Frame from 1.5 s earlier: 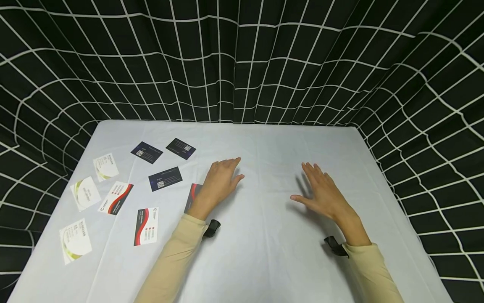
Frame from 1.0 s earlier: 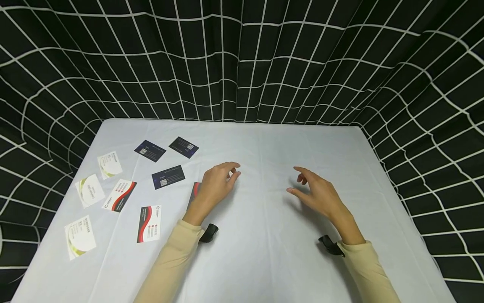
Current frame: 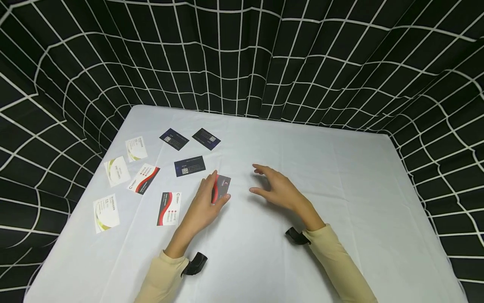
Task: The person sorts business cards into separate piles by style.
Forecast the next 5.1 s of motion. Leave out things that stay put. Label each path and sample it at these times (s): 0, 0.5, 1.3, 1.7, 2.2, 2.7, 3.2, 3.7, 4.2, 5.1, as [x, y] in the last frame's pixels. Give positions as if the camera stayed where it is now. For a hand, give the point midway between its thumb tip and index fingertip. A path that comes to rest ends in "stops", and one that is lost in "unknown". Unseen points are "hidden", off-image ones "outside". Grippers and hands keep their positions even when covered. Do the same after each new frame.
dark gray business card with red wave: [222, 189] [217, 188] [216, 188] [217, 188] [229, 182] [267, 181] [321, 189] [340, 197] stops
left hand: [227, 183] [218, 193] [219, 194] [212, 192] [225, 184] [261, 179] [312, 185] [333, 190] [332, 191] [330, 198]
right hand: [256, 177] [227, 183] [223, 185] [226, 181] [244, 175] [286, 179] [339, 189] [358, 200] stops

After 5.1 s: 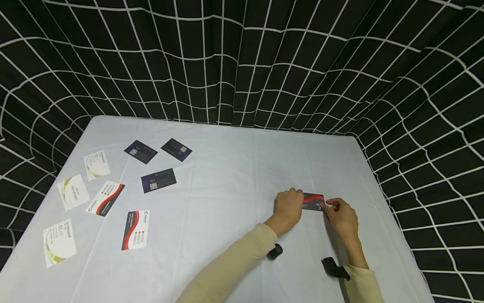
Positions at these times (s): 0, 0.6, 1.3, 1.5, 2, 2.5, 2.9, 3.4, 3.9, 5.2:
white business card with red wave: [135, 230] [135, 230] [135, 230] [135, 230] [135, 230] [132, 224] [135, 220] [178, 201] [238, 195] [312, 203]
left hand: [303, 202] [297, 199] [201, 191] [170, 198] [133, 225] [134, 229] [134, 225] [167, 204] [228, 192] [305, 197]
right hand: [329, 204] [325, 205] [237, 189] [204, 193] [145, 212] [137, 222] [143, 208] [193, 192] [254, 190] [331, 204]

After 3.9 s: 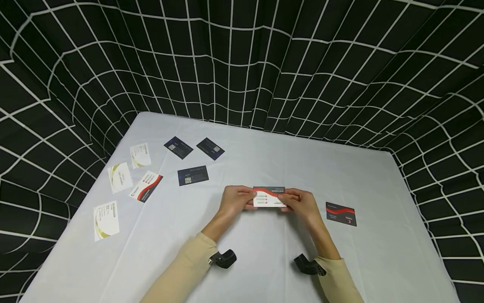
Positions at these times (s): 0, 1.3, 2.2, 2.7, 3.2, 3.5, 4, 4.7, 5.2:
white business card with red wave: [269, 197] [344, 214] stops
left hand: [260, 194] [335, 207] [335, 208] [334, 209] [326, 201] [299, 185] [241, 172] [161, 183] [144, 192]
right hand: [285, 194] [362, 218] [361, 218] [362, 218] [340, 207] [303, 192] [244, 181] [174, 177] [153, 185]

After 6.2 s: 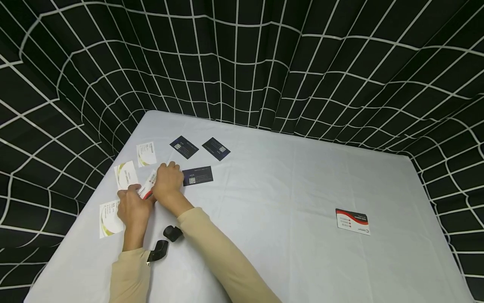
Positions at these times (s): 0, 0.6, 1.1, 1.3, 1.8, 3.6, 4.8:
white business card with red wave: [148, 185] [156, 186] [177, 179] [191, 178] [236, 179] [353, 220] [352, 219]
left hand: [151, 191] [153, 188] [171, 180] [184, 177] [229, 178] unknown
right hand: [164, 180] [168, 182] [191, 176] [207, 175] [252, 176] [374, 221] [371, 222]

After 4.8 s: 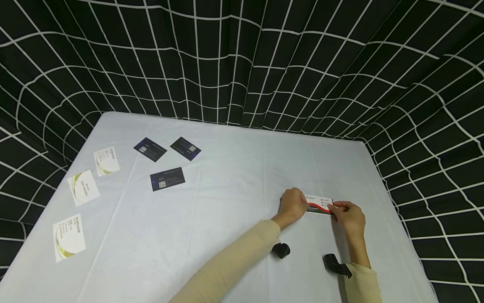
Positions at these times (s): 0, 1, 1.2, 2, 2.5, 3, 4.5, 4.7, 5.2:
navy business card with QR code: [167, 178] [167, 178] [167, 178] [163, 179] [168, 175] [203, 176] [290, 201] stops
left hand: [310, 205] [250, 177] unknown
right hand: [336, 205] [267, 183] [237, 178] [175, 177] [180, 171] [220, 170] [307, 197] stops

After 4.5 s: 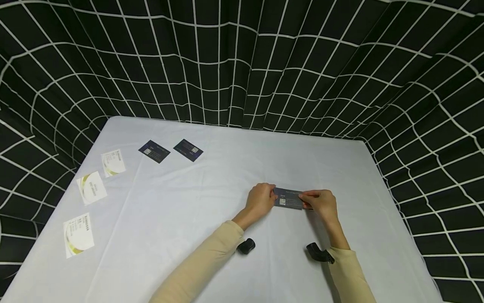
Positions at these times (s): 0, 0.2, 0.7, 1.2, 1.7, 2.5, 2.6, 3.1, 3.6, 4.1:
left hand: [280, 192] [281, 192] [281, 192] [280, 193] [281, 193] [277, 184] [270, 180] [208, 149] [190, 143] [190, 139]
right hand: [307, 195] [307, 196] [306, 197] [306, 196] [304, 195] [297, 193] [292, 190] [237, 170] [200, 154] [200, 155]

